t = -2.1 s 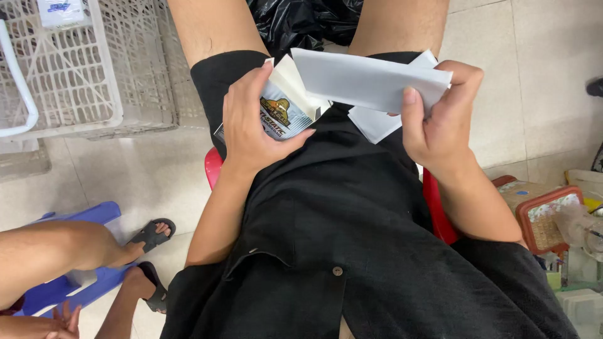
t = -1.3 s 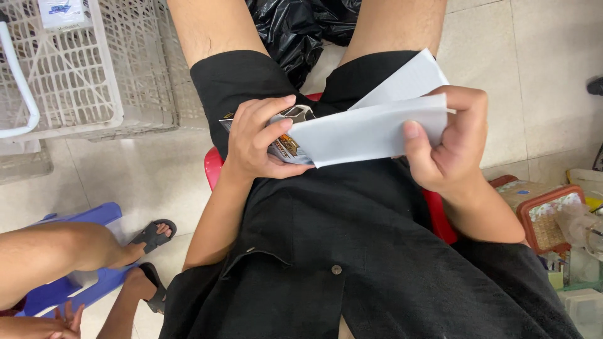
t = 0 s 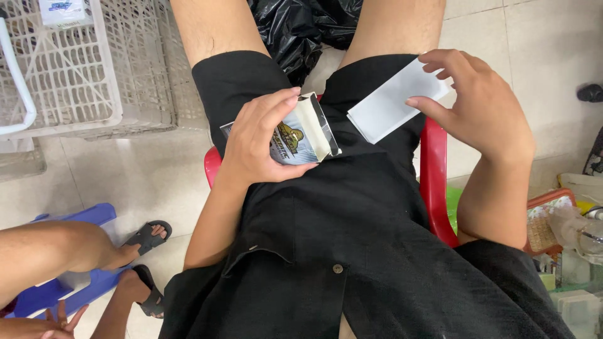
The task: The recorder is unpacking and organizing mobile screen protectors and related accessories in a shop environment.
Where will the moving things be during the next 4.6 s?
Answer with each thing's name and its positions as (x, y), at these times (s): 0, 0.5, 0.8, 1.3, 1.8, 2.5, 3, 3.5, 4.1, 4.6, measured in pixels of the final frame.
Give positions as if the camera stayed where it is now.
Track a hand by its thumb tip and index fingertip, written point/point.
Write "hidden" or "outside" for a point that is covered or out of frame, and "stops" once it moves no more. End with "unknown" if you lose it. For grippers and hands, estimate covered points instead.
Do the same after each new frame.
printed screen protector box: (285, 137) (265, 134) (264, 137) (240, 163) stops
white protector sleeve: (398, 102) (402, 93) (406, 98) hidden hidden hidden (460, 320) hidden hidden hidden
black glass screen protector: hidden hidden hidden hidden hidden hidden hidden (430, 157) (394, 159) (371, 114)
left hand: (317, 161)/(292, 99) (301, 156)/(281, 82) (298, 137)/(276, 88) (351, 239)/(413, 160) (379, 213)/(415, 139) (361, 230)/(403, 165) (368, 215)/(387, 171) (364, 210)/(399, 154) (366, 166)/(424, 151) (337, 95)/(412, 82)
right hand: (409, 103)/(427, 59) (415, 84)/(434, 58) (432, 65)/(438, 60) (403, 143)/(426, 121) (399, 171)/(394, 139) (408, 179)/(413, 165) (397, 164)/(417, 158) (465, 151)/(469, 139) (452, 106)/(451, 109) (460, 129)/(473, 55)

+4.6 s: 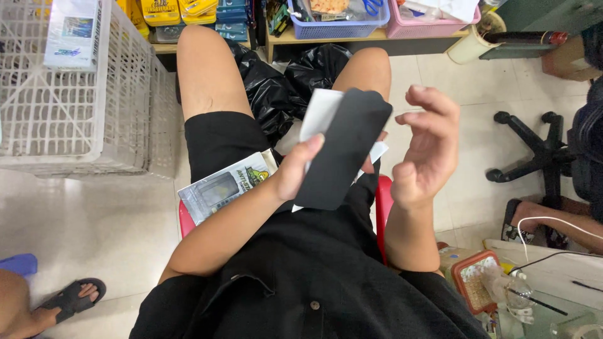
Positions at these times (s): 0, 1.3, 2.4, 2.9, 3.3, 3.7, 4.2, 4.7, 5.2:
printed screen protector box: (229, 187) (229, 187) (229, 187) (229, 187) (229, 187) (229, 187) (229, 187) (254, 172) (267, 166)
white protector sleeve: (318, 122) (328, 118) (351, 160) (349, 161) (344, 155) (337, 152) (349, 155) (359, 138) (329, 140)
black glass screen protector: (343, 151) (349, 151) (392, 170) (469, 155) (426, 143) (392, 146) hidden hidden hidden
left hand: (320, 133)/(371, 131) (328, 139)/(345, 172) (345, 155)/(351, 143) (351, 160)/(351, 141) (346, 152)/(345, 138) (351, 150)/(350, 136) (357, 148)/(359, 135) (284, 191)/(281, 142) (288, 183)/(280, 127)
right hand: (407, 157)/(410, 114) (407, 185)/(339, 126) (424, 166)/(440, 150) (520, 153)/(547, 144) (462, 141)/(514, 137) (430, 146)/(466, 142) (359, 169)/(369, 126) (382, 146)/(392, 132) (351, 150)/(362, 138)

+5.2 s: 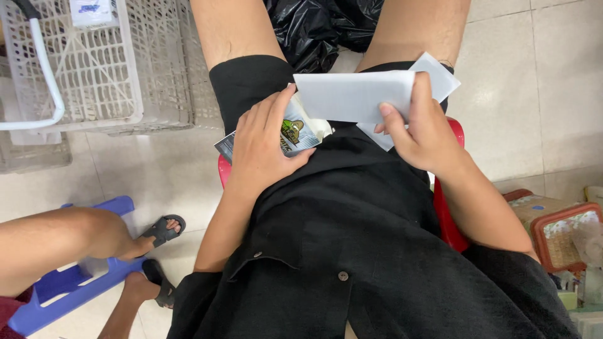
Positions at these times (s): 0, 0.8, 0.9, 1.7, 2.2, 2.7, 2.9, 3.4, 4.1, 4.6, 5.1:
printed screen protector box: (278, 135) (277, 147) (275, 146) (277, 148) (280, 148) (286, 143) (272, 142) (258, 152) stops
white protector sleeve: (356, 96) (365, 142) (374, 138) (390, 145) (374, 148) hidden hidden hidden hidden hidden hidden
white protector sleeve: (419, 94) (419, 94) (419, 94) (419, 94) (419, 94) (419, 94) (392, 106) (388, 120) (425, 146) (387, 172) (387, 138)
left hand: (310, 150)/(291, 87) (310, 163)/(291, 118) (311, 163)/(292, 117) (314, 161)/(296, 113) (319, 161)/(300, 109) (319, 164)/(305, 96) (305, 160)/(291, 92) (334, 159)/(326, 88) (416, 201)/(456, 121) (380, 227)/(425, 166) (374, 164)/(398, 132)
right hand: (385, 106)/(399, 90) (402, 150)/(403, 118) (415, 141)/(420, 110) (427, 156)/(441, 125) (409, 157)/(415, 121) (400, 109)/(408, 56) (406, 91)/(430, 59) (418, 98)/(423, 87) (502, 111)/(504, 110) (439, 149)/(447, 137) (584, 83)/(562, 77)

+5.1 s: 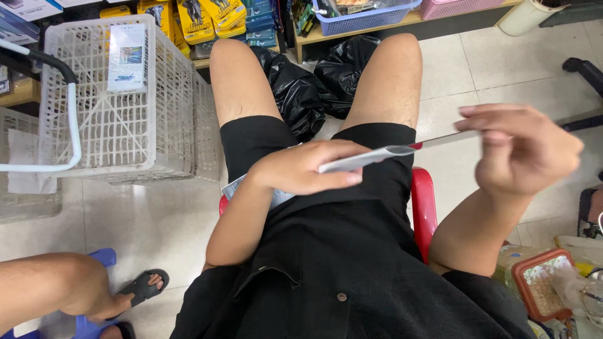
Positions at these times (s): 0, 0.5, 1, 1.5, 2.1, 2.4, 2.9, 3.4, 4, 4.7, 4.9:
white protector sleeve: (366, 158) (376, 142) (333, 139) (276, 92) (319, 104) (347, 132) (331, 157) (321, 166) (314, 167) (330, 160) (326, 162)
black glass screen protector: (447, 140) (402, 160) (382, 162) (335, 119) (353, 145) (383, 169) (400, 161) (383, 207) (477, 233) (480, 183) (451, 174)
left hand: (357, 183)/(375, 160) (377, 155)/(399, 158) (353, 164)/(399, 146) (297, 102)/(370, 111) (331, 121)/(373, 120) (368, 156)/(390, 189) (363, 169)/(371, 150) (345, 157)/(344, 148) (344, 162)/(344, 153) (352, 165)/(354, 150) (353, 166)/(357, 150)
right hand: (489, 117)/(479, 116) (463, 111)/(462, 116) (434, 115)/(433, 111) (325, 243)/(302, 192) (373, 223)/(332, 150) (449, 138)/(414, 71) (395, 164)/(396, 149) (391, 215)/(386, 206) (503, 267)/(497, 233) (520, 196)/(563, 189) (495, 185)/(546, 180)

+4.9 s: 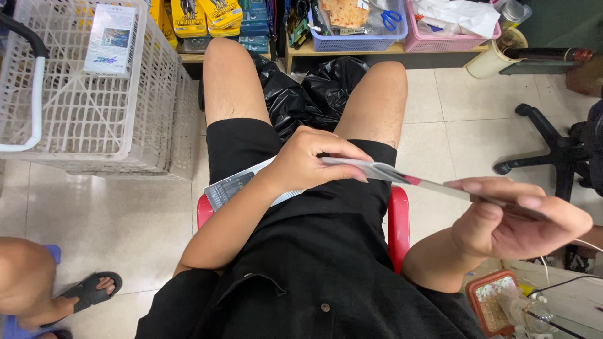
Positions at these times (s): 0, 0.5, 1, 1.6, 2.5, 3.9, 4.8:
printed screen protector box: (241, 186) (241, 186) (241, 186) (279, 182) (347, 184) (363, 180) (348, 183)
white protector sleeve: (364, 169) (362, 157) (366, 162) (373, 159) (391, 199) (371, 199) hidden
black glass screen protector: (457, 192) (401, 154) hidden hidden hidden hidden hidden
left hand: (362, 176)/(368, 160) (359, 162)/(357, 149) (366, 171)/(366, 156) (297, 199)/(295, 180) (345, 207)/(339, 163) (353, 215)/(367, 161) (338, 222)/(363, 165)
right hand: (499, 206)/(542, 206) (410, 171)/(441, 153) (371, 166)/(401, 127) (394, 160)/(406, 148) (413, 210)/(440, 201) (384, 220)/(393, 206) (355, 236)/(351, 194)

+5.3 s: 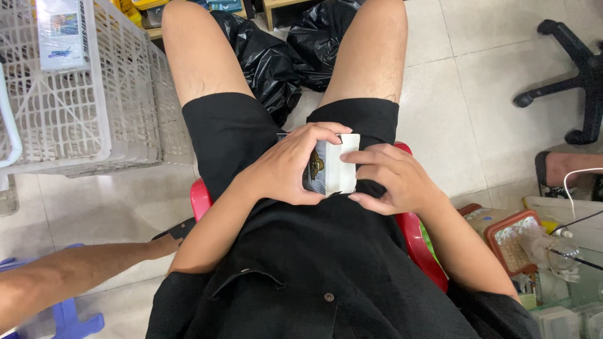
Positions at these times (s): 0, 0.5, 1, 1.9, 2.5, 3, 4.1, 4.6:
printed screen protector box: (320, 164) (321, 161) (316, 158) (305, 60) outside outside hidden hidden
left hand: (326, 195)/(336, 141) (329, 191)/(337, 149) (334, 186)/(337, 158) (334, 86)/(297, 7) outside outside outside outside
right hand: (351, 197)/(358, 176) (342, 179)/(366, 158) (338, 187)/(339, 157) (307, 113)/(327, 61) outside outside unknown

